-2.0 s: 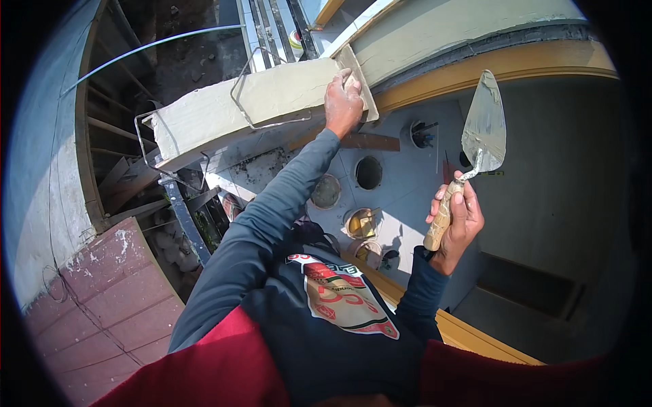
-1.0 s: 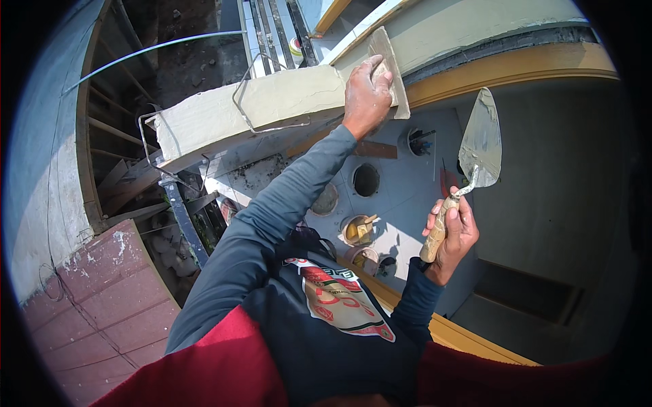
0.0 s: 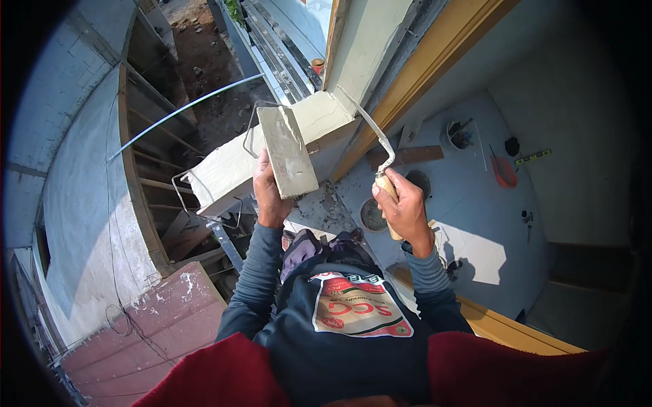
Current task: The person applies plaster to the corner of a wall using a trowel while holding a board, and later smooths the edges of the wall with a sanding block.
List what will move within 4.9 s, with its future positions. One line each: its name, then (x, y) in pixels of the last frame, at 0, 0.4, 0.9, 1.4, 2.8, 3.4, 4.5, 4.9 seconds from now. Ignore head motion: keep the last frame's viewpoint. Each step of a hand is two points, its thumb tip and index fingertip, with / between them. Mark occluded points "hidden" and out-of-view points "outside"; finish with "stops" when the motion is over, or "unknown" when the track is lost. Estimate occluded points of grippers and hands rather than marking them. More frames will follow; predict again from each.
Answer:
rectangular wooden plastering float: (286, 152) (259, 174) (256, 178) (255, 174) (280, 151) (293, 160) (368, 88) (374, 83)
pointed metal trowel with wooden handle: (387, 151) (342, 144) (346, 141) (314, 163) (372, 97) (381, 97) (499, 103) (517, 135)
left hand: (279, 160)/(280, 135) (243, 185)/(248, 163) (241, 189)/(245, 168) (243, 187)/(244, 165) (258, 167)/(268, 141) (275, 170)/(285, 146) (367, 92)/(353, 76) (375, 81)/(360, 70)
right hand: (377, 191)/(381, 175) (354, 146)/(341, 156) (361, 141)/(345, 152) (342, 160)/(323, 175) (358, 120)/(355, 120) (373, 122)/(369, 114) (479, 156)/(476, 128) unknown

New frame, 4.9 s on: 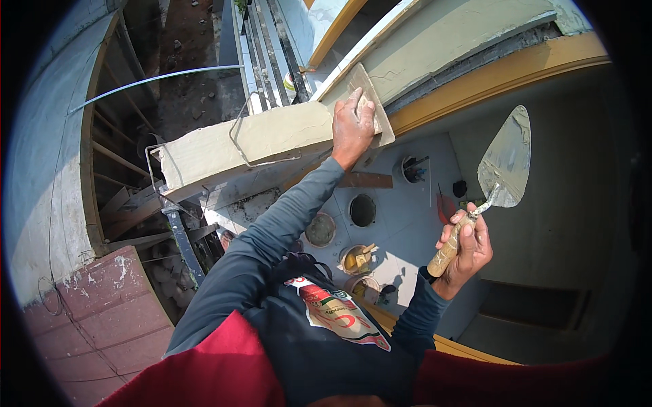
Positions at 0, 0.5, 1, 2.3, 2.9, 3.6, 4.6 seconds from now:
rectangular wooden plastering float: (369, 106) (384, 94) (445, 50) (345, 95) (399, 24) (293, 128) (194, 132)
pointed metal trowel with wooden handle: (489, 180) (492, 206) (490, 208) (444, 208) (439, 199) (381, 126) (353, 89)
left hand: (372, 105)/(359, 91) (386, 90)/(372, 76) (445, 43)/(424, 27) (345, 93)/(338, 78) (394, 9)/outside (248, 135)/(267, 108) (158, 139)/(185, 114)

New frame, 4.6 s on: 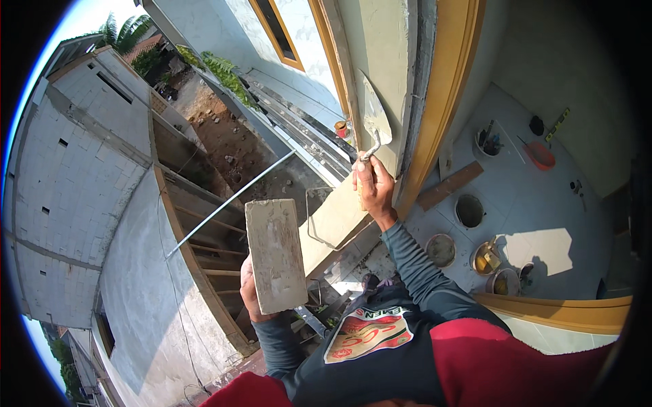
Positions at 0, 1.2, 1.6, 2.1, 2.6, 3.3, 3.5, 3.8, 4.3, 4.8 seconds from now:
rectangular wooden plastering float: (276, 254) (290, 253) (300, 248) (297, 247) (310, 242) (315, 242) (320, 239) (374, 204) (397, 163) (394, 144)
pointed metal trowel with wooden handle: (374, 138) (382, 98) (386, 50) (396, 26) (400, 97) (403, 170) (408, 184) (449, 179) (489, 174) (493, 174)
left hand: (252, 273)/(262, 244) (268, 263)/(281, 236) (281, 259)/(295, 232) (280, 258)/(293, 230) (293, 251)/(308, 225) (298, 251)/(312, 228) (303, 248)/(316, 223) (365, 206)/(363, 189) (397, 167)/(378, 156) (393, 147)/(374, 137)
right hand: (361, 166)/(358, 156) (374, 131)/(367, 121) (374, 91)/(366, 81) (393, 67)/(379, 60) (397, 124)/(388, 120) (400, 193)/(396, 188) (406, 211)/(403, 203) (446, 219)/(442, 202) (487, 217)/(482, 199) (492, 216)/(487, 198)

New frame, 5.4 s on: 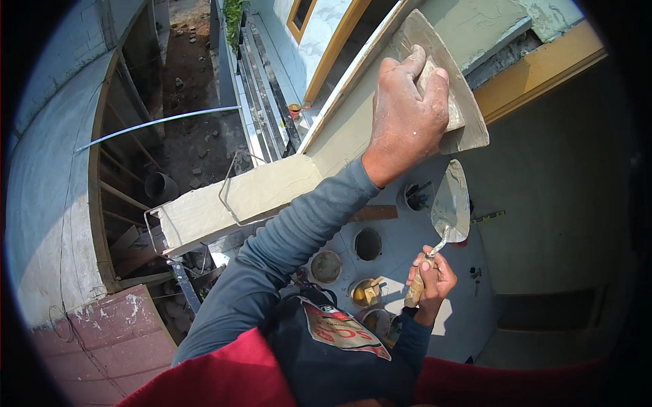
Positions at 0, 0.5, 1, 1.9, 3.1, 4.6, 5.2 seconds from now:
rectangular wooden plastering float: (446, 81) (541, 33) (290, 92) (220, 158) (239, 211) (257, 228) (251, 231)
pointed metal trowel with wooden handle: (446, 231) (443, 222) (388, 203) (363, 204) (328, 206) (380, 195) (362, 209)
left hand: (441, 75)/(413, 51) (508, 9)/outside (253, 83)/(288, 62) (199, 174)/(217, 133) (211, 220)/(232, 209) (243, 232)/(256, 208) (236, 235)/(248, 212)
right hand: (424, 263)/(426, 246) (422, 254)/(422, 237) (374, 246)/(378, 224) (347, 220)/(357, 215) (322, 231)/(333, 220) (368, 225)/(367, 219) (349, 231)/(351, 232)

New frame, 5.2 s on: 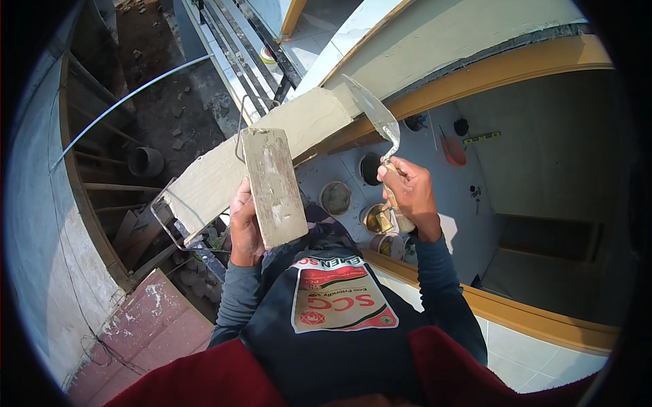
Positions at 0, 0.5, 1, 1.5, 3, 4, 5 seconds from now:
pointed metal trowel with wooden handle: (391, 142) (425, 122) (387, 131) (378, 137) (371, 141) (443, 131) (404, 134)
right hand: (383, 168)/(381, 168) (409, 151)/(406, 149) (385, 150)/(381, 155) (383, 152)/(376, 157) (363, 160)/(369, 168) (415, 160)/(413, 163) (393, 161)/(390, 157)

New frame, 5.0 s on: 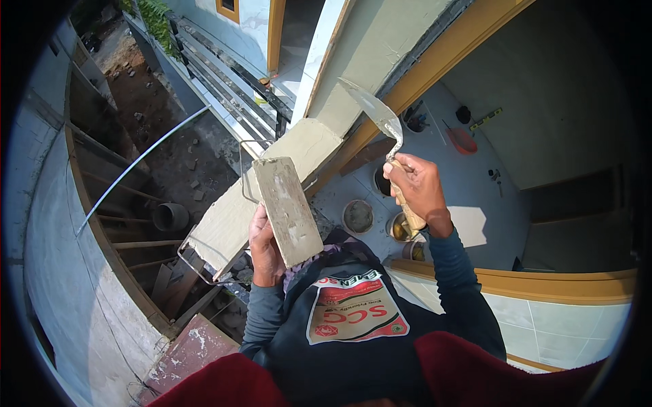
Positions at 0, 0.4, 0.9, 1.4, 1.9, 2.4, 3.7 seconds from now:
rectangular wooden plastering float: (288, 211) (289, 210) (292, 210) (295, 208) (302, 189) (285, 153) (300, 197)
pointed metal trowel with wooden handle: (393, 140) (463, 115) (406, 155) (415, 121) (378, 157) (407, 192) (386, 129)
left hand: (277, 223)/(278, 193) (277, 216)/(280, 191) (280, 217)/(281, 190) (283, 218)/(286, 189) (282, 198)/(296, 177) (263, 165)/(279, 144) (273, 204)/(291, 186)
right hand: (388, 168)/(386, 165) (452, 158)/(446, 142) (405, 184)/(397, 176) (410, 152)/(402, 145) (381, 188)/(373, 184) (409, 223)/(413, 210) (385, 153)/(382, 156)

